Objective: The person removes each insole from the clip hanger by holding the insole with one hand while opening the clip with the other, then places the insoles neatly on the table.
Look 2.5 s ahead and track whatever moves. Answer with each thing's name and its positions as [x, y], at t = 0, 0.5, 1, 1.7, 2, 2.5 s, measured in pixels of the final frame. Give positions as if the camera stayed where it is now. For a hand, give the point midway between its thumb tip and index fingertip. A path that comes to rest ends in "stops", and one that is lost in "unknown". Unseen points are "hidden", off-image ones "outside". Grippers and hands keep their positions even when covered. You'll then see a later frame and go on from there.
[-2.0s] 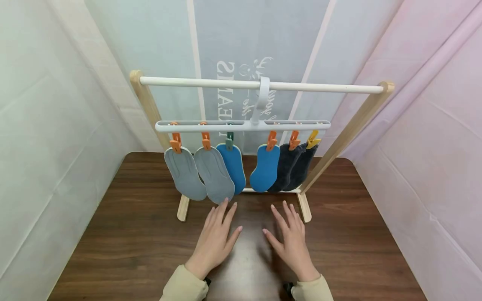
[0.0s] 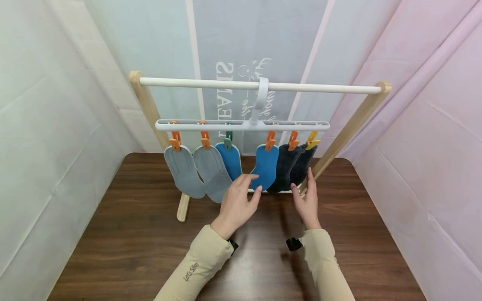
dark gray insole: [300, 168] [297, 171] [300, 181] [313, 182] [307, 196] [309, 195]
left hand: [264, 183] [267, 183] [291, 177] [322, 157] [323, 152] [330, 146]
right hand: [306, 177] [302, 180] [304, 185] [309, 193] [315, 190] [320, 192]

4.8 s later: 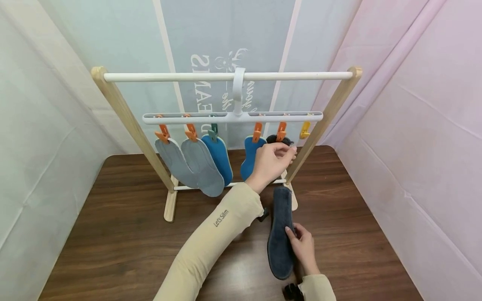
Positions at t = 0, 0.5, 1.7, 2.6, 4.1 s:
dark gray insole: [281, 232] [275, 239] [278, 246] stops
dark gray insole: [279, 140] [279, 140] [279, 140] [277, 149] [281, 178]
left hand: [301, 151] [292, 147] [284, 146] [280, 147] [285, 126]
right hand: [292, 229] [286, 233] [286, 185] [272, 173] [277, 181]

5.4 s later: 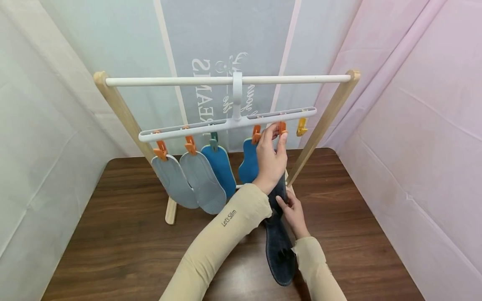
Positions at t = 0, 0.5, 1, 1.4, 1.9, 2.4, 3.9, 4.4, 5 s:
dark gray insole: [278, 192] [277, 198] [277, 212] [275, 222] [275, 231] [275, 233] [273, 234] stops
left hand: [288, 128] [290, 127] [291, 131] [288, 135] [279, 141] [268, 145] [254, 140] stops
right hand: [281, 198] [283, 204] [289, 220] [284, 229] [285, 234] [283, 239] [281, 215] [272, 194] [270, 170]

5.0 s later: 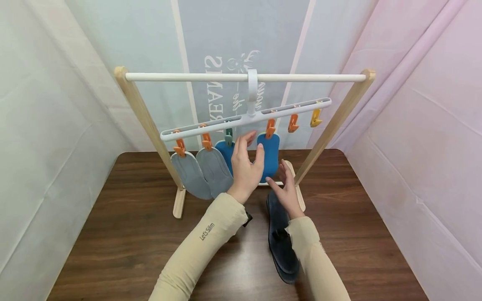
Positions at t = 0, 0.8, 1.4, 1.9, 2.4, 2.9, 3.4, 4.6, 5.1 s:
blue insole: [270, 159] [269, 163] [268, 169] [267, 172] [265, 174] [266, 181] [267, 186] [265, 201] [265, 206]
left hand: [263, 137] [269, 133] [275, 129] [277, 130] [276, 129] [277, 128] [277, 130] [280, 132] [275, 144]
right hand: [279, 169] [275, 170] [277, 176] [276, 179] [276, 183] [276, 191] [277, 195] [277, 207] [276, 211]

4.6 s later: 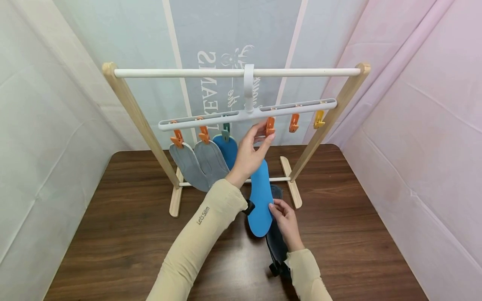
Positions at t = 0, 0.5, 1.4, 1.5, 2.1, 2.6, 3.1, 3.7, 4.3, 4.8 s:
blue insole: [260, 199] [259, 204] [254, 214] [254, 217] [250, 226] [249, 227] stops
left hand: [275, 128] [270, 141] [262, 157] [259, 158] [250, 162] [247, 164] [244, 162] [240, 160] [238, 159] [236, 158]
right hand: [273, 204] [272, 208] [266, 218] [266, 220] [262, 227] [261, 229] [260, 233] [258, 236] [258, 233] [255, 214]

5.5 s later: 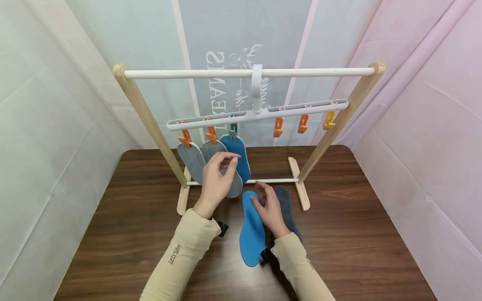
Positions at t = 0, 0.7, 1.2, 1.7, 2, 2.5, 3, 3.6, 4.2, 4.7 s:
blue insole: [240, 158] [238, 158] [237, 158] [238, 161] [237, 165] [243, 172] [242, 175] [242, 177] [247, 179] [247, 184]
left hand: [241, 159] [239, 158] [237, 154] [234, 141] [232, 135] [236, 131] [238, 128] [240, 129] stops
right hand: [257, 191] [251, 174] [248, 173] [250, 174] [250, 176] [253, 178] [252, 180] [252, 182] [255, 186] [259, 190]

